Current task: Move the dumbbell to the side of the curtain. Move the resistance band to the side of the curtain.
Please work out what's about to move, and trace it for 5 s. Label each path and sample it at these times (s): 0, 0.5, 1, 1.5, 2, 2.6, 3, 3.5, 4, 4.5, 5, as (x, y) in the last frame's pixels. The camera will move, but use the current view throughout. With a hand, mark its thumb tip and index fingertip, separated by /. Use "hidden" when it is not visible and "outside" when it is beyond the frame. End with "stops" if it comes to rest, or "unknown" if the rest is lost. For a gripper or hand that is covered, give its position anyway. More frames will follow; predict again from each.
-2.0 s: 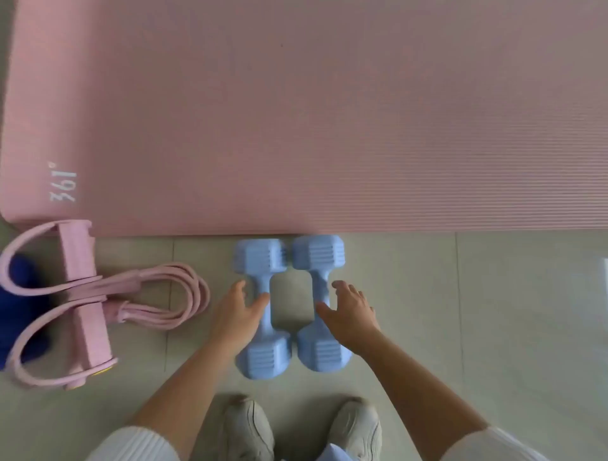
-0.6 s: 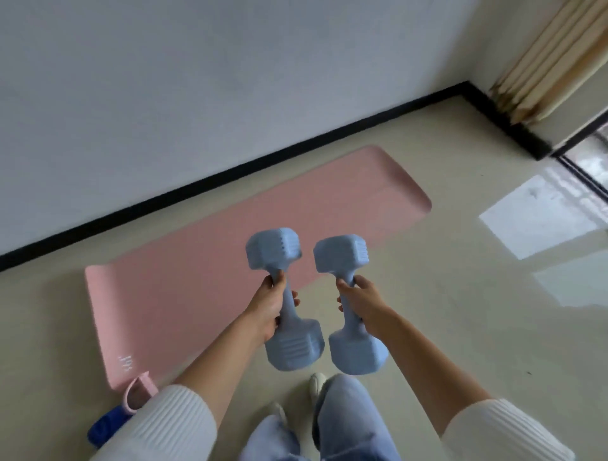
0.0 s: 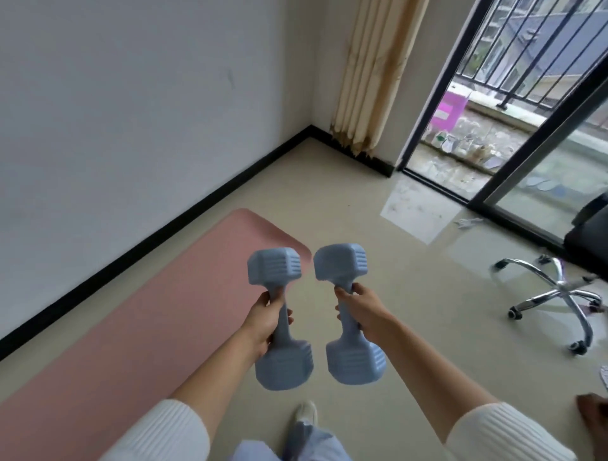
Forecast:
light blue dumbbell: (280, 318) (353, 180) (370, 113) (371, 123) (357, 169) (357, 174) (355, 173) (357, 169) (359, 165) stops
light blue dumbbell: (348, 314) (395, 188) (400, 124) (390, 135) (373, 178) (370, 180) (368, 178) (370, 174) (377, 159) stops
left hand: (284, 285)/(287, 300) (362, 161)/(360, 172) (378, 100)/(376, 111) (377, 115)/(376, 121) (362, 164)/(361, 168) (362, 167)/(360, 172) (361, 166)/(360, 170) (361, 163)/(358, 166) (366, 122)/(364, 120) (375, 94)/(366, 92) (362, 121)/(346, 121)
right hand: (336, 289)/(337, 297) (390, 170)/(390, 176) (398, 112)/(397, 117) (389, 129)/(388, 132) (374, 172)/(373, 176) (372, 175)/(370, 176) (370, 172)/(369, 174) (370, 170)/(371, 175) (378, 124)/(378, 128) (385, 97)/(384, 101) (365, 123)/(354, 123)

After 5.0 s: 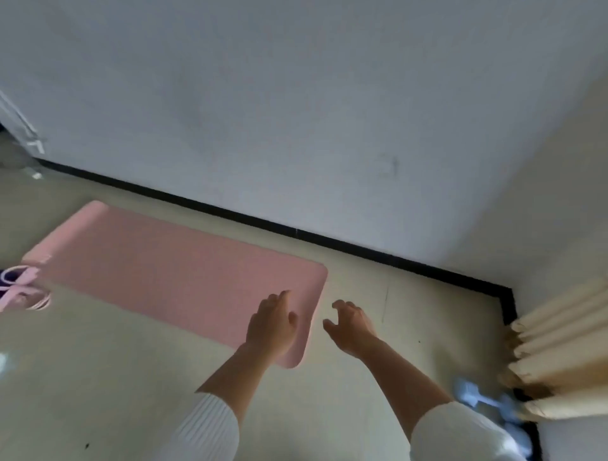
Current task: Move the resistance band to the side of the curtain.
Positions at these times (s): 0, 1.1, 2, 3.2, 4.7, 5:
pink pedal resistance band: (21, 288) (21, 288) (21, 288) (18, 287) outside outside
left hand: (293, 304)/(290, 283) outside outside outside outside outside
right hand: (326, 318)/(334, 304) outside outside (6, 282)/(13, 277) outside outside

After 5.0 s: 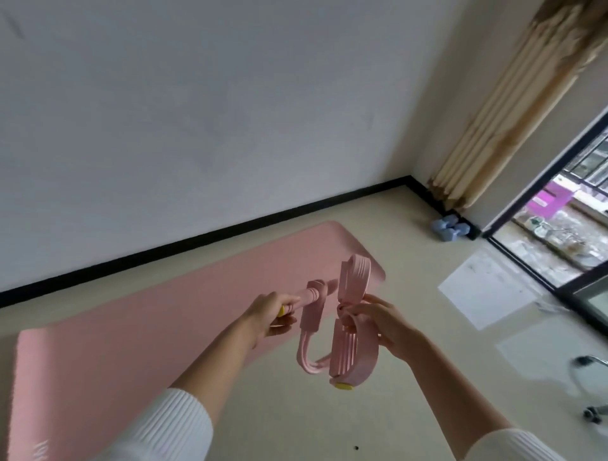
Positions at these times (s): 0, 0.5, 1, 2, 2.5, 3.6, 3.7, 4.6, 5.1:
pink pedal resistance band: (336, 321) (440, 250) (476, 190) (474, 154) (446, 169) (422, 214) stops
left hand: (300, 299)/(299, 307) (424, 219)/(422, 226) (464, 163)/(460, 169) (468, 132)/(466, 133) (440, 153)/(438, 152) (424, 192)/(425, 195) (425, 194)/(425, 196) (424, 194)/(420, 193) (435, 153)/(432, 154)
right hand: (346, 317)/(343, 307) (461, 236)/(457, 231) (496, 177)/(496, 174) (493, 142)/(486, 146) (453, 156)/(453, 158) (427, 204)/(431, 207) (426, 207)/(433, 208) (427, 203)/(433, 203) (441, 157)/(441, 158)

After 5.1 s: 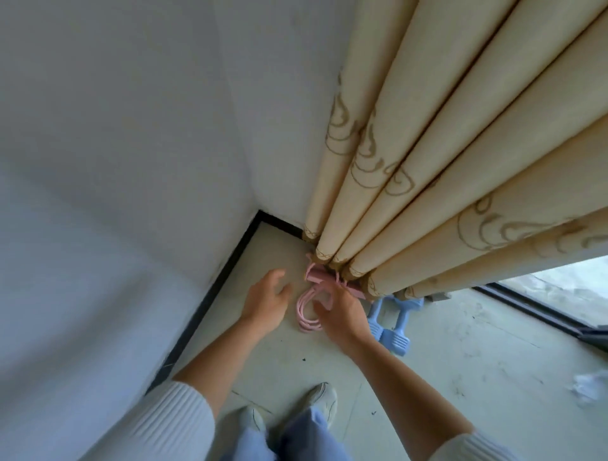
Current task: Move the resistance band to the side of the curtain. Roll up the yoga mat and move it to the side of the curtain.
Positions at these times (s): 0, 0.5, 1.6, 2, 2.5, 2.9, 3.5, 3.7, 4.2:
left hand: (291, 285)/(283, 271) outside/(113, 450) unknown
right hand: (315, 302)/(317, 286) outside/(228, 398) unknown

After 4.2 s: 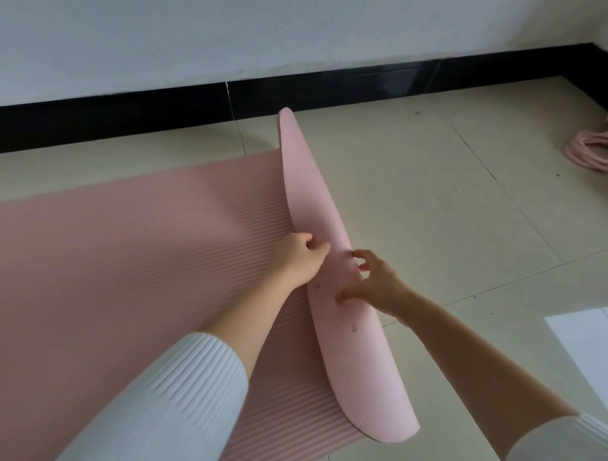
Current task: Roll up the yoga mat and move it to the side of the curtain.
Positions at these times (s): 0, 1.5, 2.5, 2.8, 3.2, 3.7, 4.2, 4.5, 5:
pink yoga mat: (275, 285) (254, 292) (159, 338) (75, 369) (11, 396) outside outside outside outside
left hand: (325, 244)/(316, 255) (234, 263)/(236, 249) (151, 285)/(154, 303) (89, 329)/(84, 307) (16, 353)/(37, 363) outside outside outside outside
right hand: (334, 299)/(350, 251) (278, 293)/(272, 268) (204, 308)/(198, 285) (149, 335)/(168, 296) (53, 343)/(46, 323) outside outside outside outside

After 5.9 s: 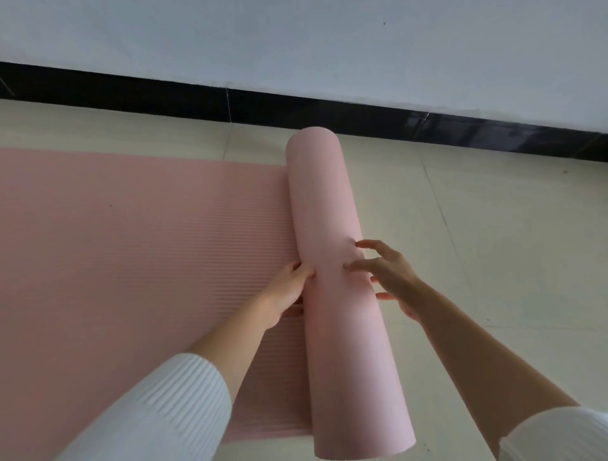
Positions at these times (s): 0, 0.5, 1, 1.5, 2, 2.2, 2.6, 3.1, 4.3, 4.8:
pink yoga mat: (337, 285) (283, 286) (226, 288) (205, 291) (302, 290) (291, 288) (233, 286) (193, 287) (197, 290) (139, 300)
left hand: (315, 269)/(321, 275) (247, 250)/(256, 270) (188, 262)/(187, 266) (190, 262)/(186, 268) (289, 269)/(293, 279) (271, 283)/(275, 298) (178, 271)/(183, 259) (164, 259)/(135, 257) (166, 257)/(174, 271) (98, 261)/(104, 279)
right hand: (348, 265)/(350, 245) (308, 264)/(292, 237) (235, 264)/(232, 250) (218, 274)/(237, 254) (311, 264)/(319, 259) (291, 267)/(315, 254) (266, 241)/(259, 234) (223, 267)/(246, 240) (197, 245)/(207, 245) (146, 262)/(148, 253)

